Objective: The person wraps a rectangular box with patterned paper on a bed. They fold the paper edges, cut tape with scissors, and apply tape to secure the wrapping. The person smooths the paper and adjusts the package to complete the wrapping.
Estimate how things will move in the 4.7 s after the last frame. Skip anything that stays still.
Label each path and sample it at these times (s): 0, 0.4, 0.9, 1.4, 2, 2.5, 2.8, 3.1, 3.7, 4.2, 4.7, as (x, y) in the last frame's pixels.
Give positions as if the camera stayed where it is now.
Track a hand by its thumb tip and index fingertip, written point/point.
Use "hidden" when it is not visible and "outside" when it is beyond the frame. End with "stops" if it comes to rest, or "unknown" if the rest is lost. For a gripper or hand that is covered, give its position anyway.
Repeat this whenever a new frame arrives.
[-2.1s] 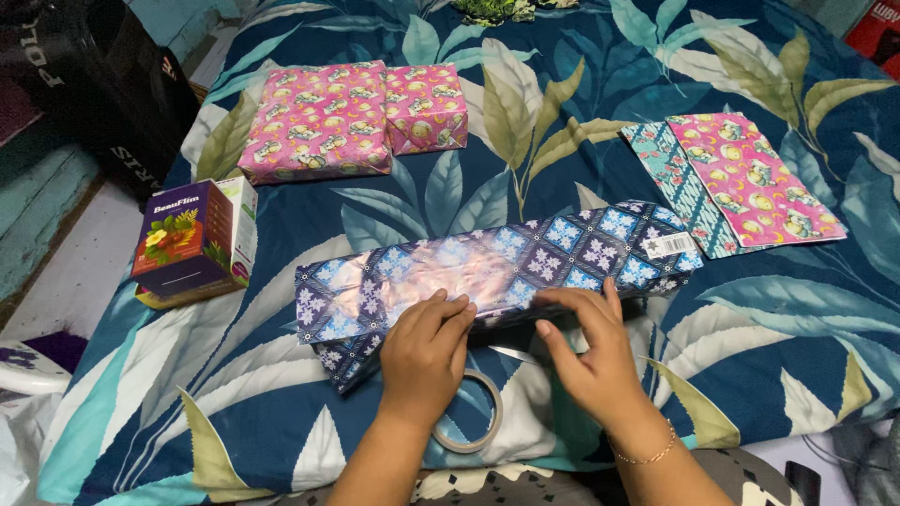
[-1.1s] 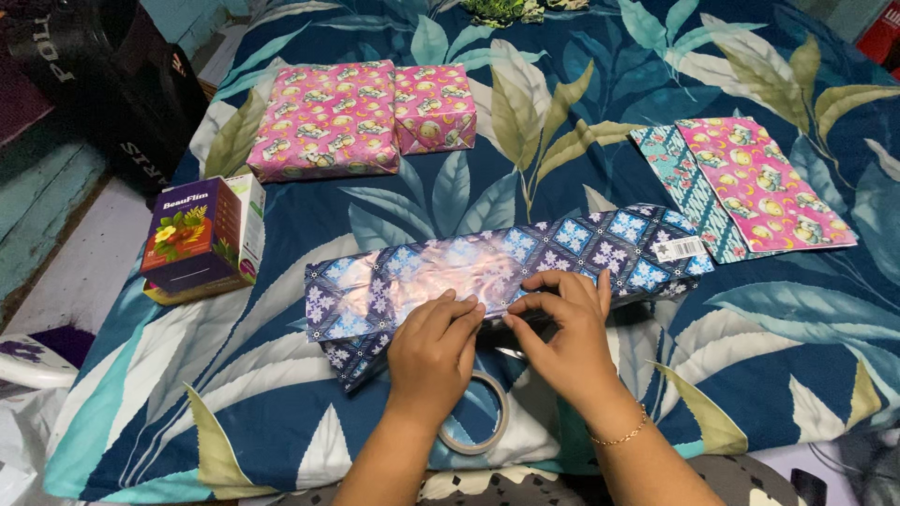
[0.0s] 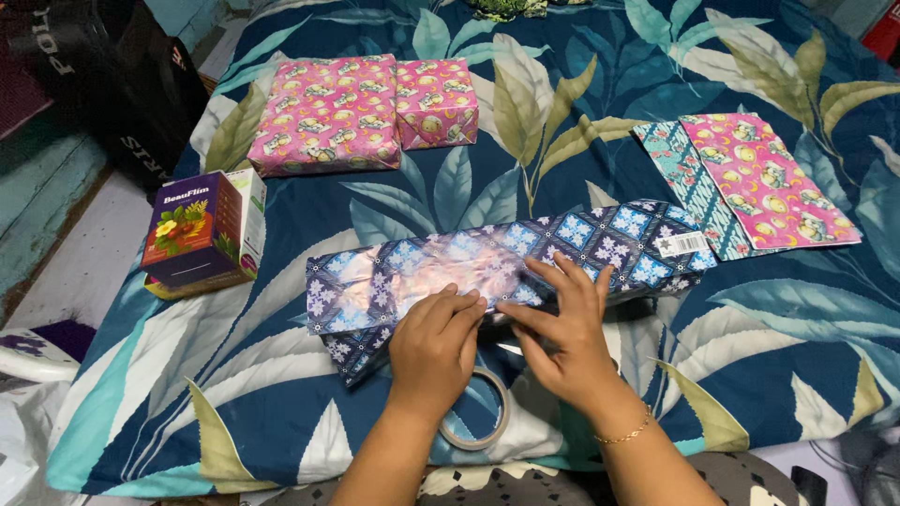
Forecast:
roll of clear tape: (472, 408) (472, 408) (472, 405) (493, 399) (493, 400) (506, 417) (519, 457) (521, 466) (492, 451) (481, 447) (484, 453)
black-handled scissors: hidden hidden (563, 362) (563, 362) (563, 362) (563, 362) (563, 362) (563, 362) (567, 370) (575, 415) (566, 417)
left hand: (475, 319)/(481, 304) (475, 318)/(481, 302) (514, 477)/(504, 430) (503, 439)/(495, 422) (506, 447)/(500, 425) (529, 452)/(505, 374) (542, 469)/(513, 396) (536, 473)/(519, 386) (504, 458)/(492, 373) (494, 449)/(488, 372) (502, 466)/(502, 384)
right hand: (519, 330)/(501, 309) (507, 328)/(502, 286) (551, 380)/(558, 360) (529, 387)/(515, 363) (527, 393)/(524, 385) (530, 391)/(535, 385) (538, 389)/(536, 387) (527, 388)/(533, 342) (592, 391)/(580, 353) (610, 445)/(575, 413) (602, 442)/(568, 411)

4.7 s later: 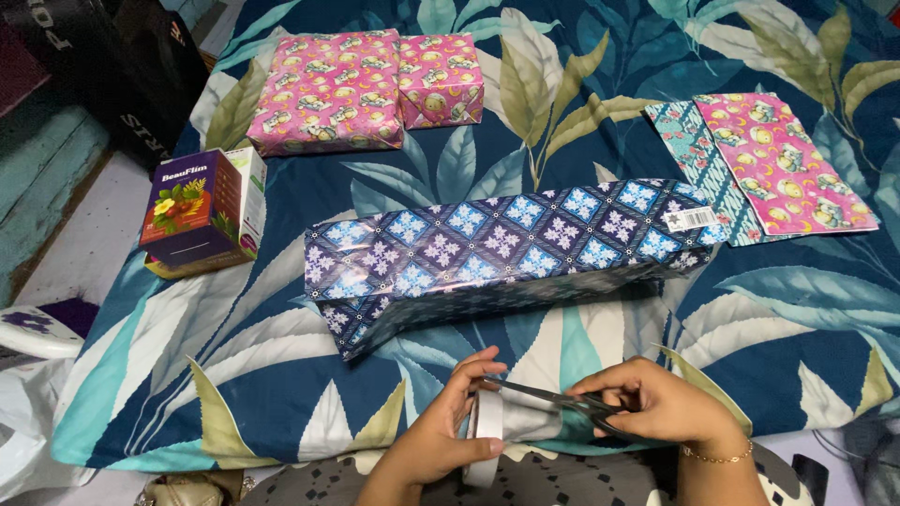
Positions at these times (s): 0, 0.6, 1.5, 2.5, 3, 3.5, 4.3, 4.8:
roll of clear tape: (484, 437) (474, 436) (416, 407) stops
black-handled scissors: (568, 402) (569, 387) (585, 378) stops
left hand: (502, 451)/(503, 369) (501, 456)/(489, 347) (450, 407)/(475, 359) (434, 307)/(435, 281) (445, 308)/(435, 287) stops
right hand: (604, 428)/(571, 396) (585, 407)/(569, 371) (485, 367)/(483, 348) (461, 306)/(469, 297) (460, 304)/(464, 297) (460, 303)/(468, 293) (449, 274)/(474, 261) (479, 281)/(483, 274)

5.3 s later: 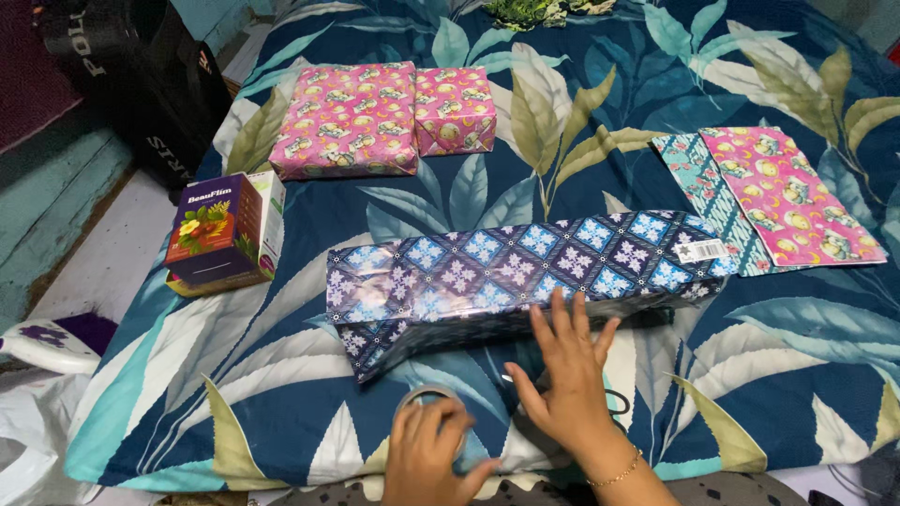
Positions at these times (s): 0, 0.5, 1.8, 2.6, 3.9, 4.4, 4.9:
box in blue patterned wrapping paper: (522, 281) (522, 281) (522, 301) (514, 311) (526, 301) (531, 273) (528, 251)
roll of clear tape: (429, 420) (343, 398) (286, 364) stops
black-handled scissors: (579, 398) (583, 401) (724, 362) stops
left hand: (487, 458)/(462, 419) (361, 433)/(350, 424) (505, 432)/(481, 372) (428, 391)/(436, 351) (454, 416)/(446, 357) (478, 381)/(510, 324) (519, 347)/(494, 298)
right hand: (510, 368)/(535, 307) (595, 420)/(589, 387) (586, 329)/(552, 322) (580, 407)/(580, 337) (612, 410)/(596, 342) (574, 374)/(602, 301) (546, 357)/(589, 279)

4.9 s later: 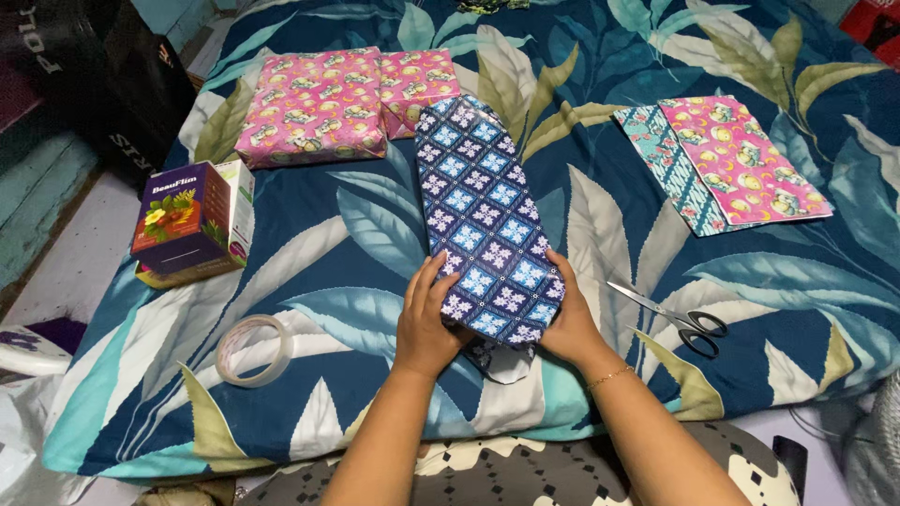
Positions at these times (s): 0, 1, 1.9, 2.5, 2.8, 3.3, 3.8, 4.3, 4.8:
left hand: (484, 321)/(455, 272) (445, 336)/(432, 281) (441, 330)/(426, 278) (450, 333)/(433, 266) (464, 328)/(432, 252) (464, 307)/(486, 272) (466, 319)/(495, 291) (465, 309)/(468, 328) (475, 316)/(471, 337)
right hand: (511, 329)/(546, 251) (481, 380)/(506, 354) (485, 374)/(491, 368) (551, 317)/(556, 280) (542, 312)/(552, 273) (520, 305)/(518, 257) (552, 309)/(522, 294) (569, 294)/(570, 307) (533, 312)/(534, 327)

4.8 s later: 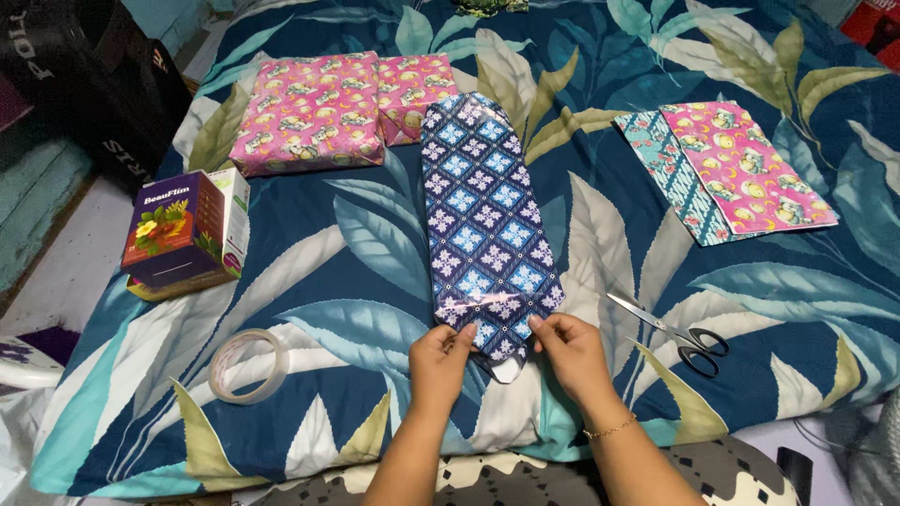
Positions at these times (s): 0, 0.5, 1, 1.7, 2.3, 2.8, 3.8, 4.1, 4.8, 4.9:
left hand: (474, 327)/(469, 348) (479, 328)/(468, 333) (479, 319)/(442, 301) (450, 325)/(441, 302) (464, 376)/(473, 367) (472, 372)/(486, 350) (464, 358)/(461, 348) (470, 350)/(464, 340) (473, 322)/(463, 309) (484, 313)/(448, 294)
right hand: (533, 323)/(534, 338) (523, 331)/(526, 334) (523, 324)/(526, 326) (548, 307)/(577, 262) (529, 366)/(521, 352) (532, 362)/(529, 348) (530, 353)/(530, 332) (533, 345)/(536, 332) (522, 313)/(570, 242) (519, 310)/(546, 237)

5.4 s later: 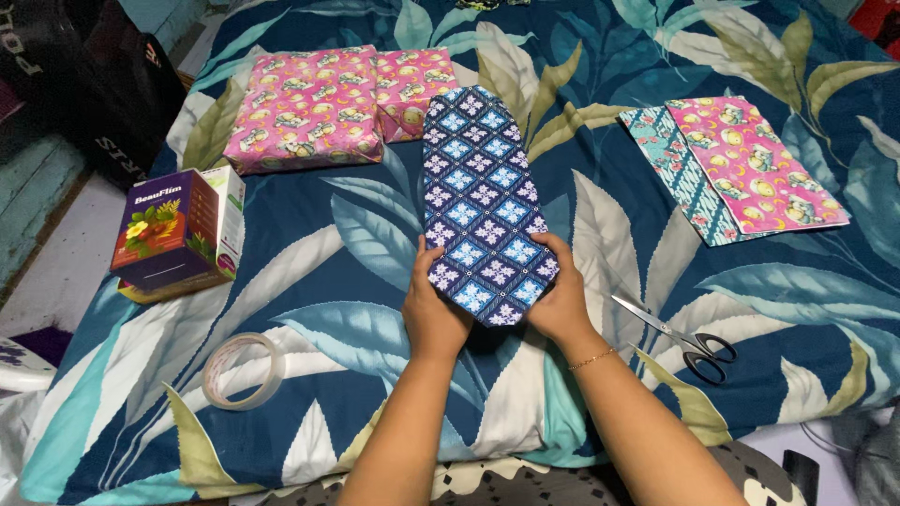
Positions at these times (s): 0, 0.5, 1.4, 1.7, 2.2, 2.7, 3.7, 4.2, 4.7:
left hand: (481, 282)/(437, 245) (488, 295)/(434, 256) (491, 309)/(435, 259) (482, 302)/(438, 261) (481, 301)/(444, 267) (488, 334)/(494, 322) (476, 310)/(473, 275) (481, 306)/(458, 259) (487, 314)/(453, 267)
right hand: (498, 298)/(530, 237) (532, 298)/(539, 243) (512, 303)/(543, 249) (512, 303)/(544, 248) (515, 307)/(547, 250) (518, 308)/(544, 252) (518, 306)/(547, 253) (501, 315)/(551, 248) (500, 314)/(551, 248)

